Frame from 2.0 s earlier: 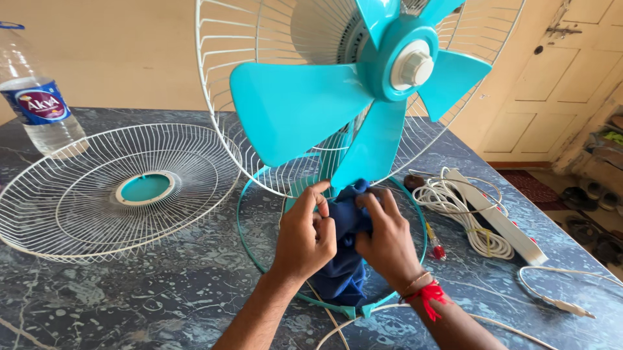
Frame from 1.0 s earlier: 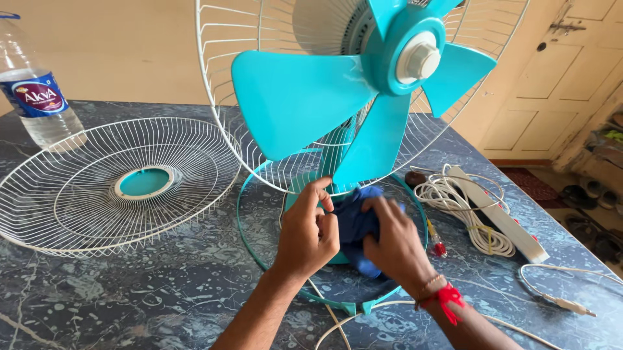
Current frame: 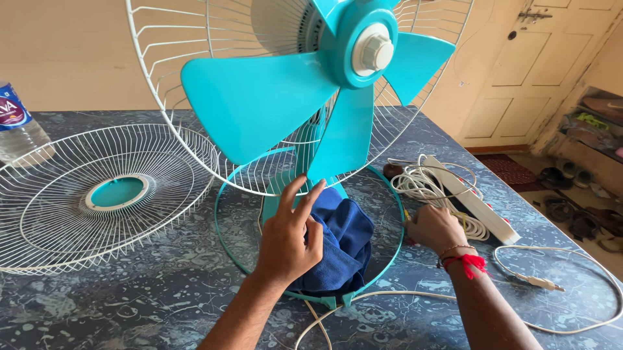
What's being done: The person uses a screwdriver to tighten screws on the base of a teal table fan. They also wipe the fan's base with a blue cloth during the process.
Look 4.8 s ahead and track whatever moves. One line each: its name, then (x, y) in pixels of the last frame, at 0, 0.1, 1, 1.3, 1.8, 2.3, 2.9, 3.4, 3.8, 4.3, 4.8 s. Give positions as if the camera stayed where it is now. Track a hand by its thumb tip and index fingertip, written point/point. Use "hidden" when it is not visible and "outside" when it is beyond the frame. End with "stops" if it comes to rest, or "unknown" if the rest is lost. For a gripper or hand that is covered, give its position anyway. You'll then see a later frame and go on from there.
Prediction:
yellow and red screwdriver: (408, 220) (411, 221) (365, 194) (362, 198) (366, 194) (364, 195) (364, 193) (365, 191) stops
left hand: (311, 219)/(320, 181) (312, 219)/(321, 181) (319, 227)/(309, 180) stops
right hand: (406, 226)/(415, 232) (407, 227)/(419, 235) (360, 210)/(366, 199) (359, 212)/(364, 204) (363, 212)/(362, 205) (362, 210)/(363, 206) (362, 208)/(363, 201) (363, 207)/(364, 200) stops

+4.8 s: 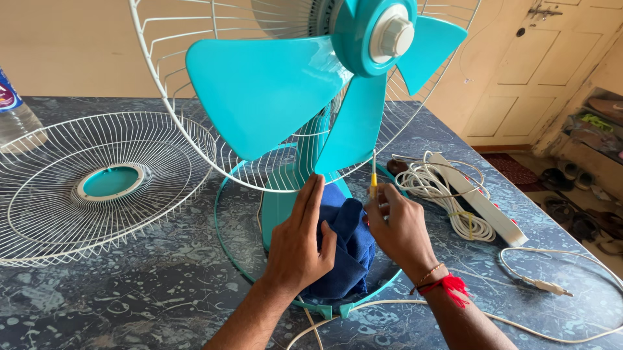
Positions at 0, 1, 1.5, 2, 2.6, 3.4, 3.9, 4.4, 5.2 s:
left hand: (323, 225)/(316, 178) (325, 224)/(317, 177) (324, 223)/(316, 177) (325, 224)/(317, 177) (329, 225)/(330, 178) (333, 223)/(323, 174) stops

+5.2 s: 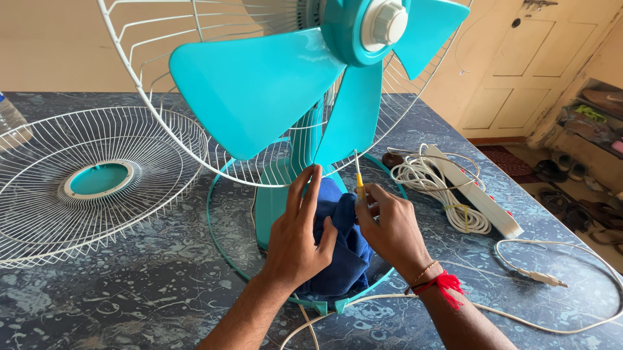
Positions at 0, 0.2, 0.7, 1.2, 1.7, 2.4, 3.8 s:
yellow and red screwdriver: (360, 184) (360, 184) (359, 190) (361, 190) (383, 178) (363, 191) (364, 188)
right hand: (360, 201)/(361, 194) (359, 199)/(360, 191) (350, 206)/(361, 197) (346, 207)/(369, 201) (387, 183)/(371, 192) (356, 191)/(349, 198) (363, 185)/(351, 187)

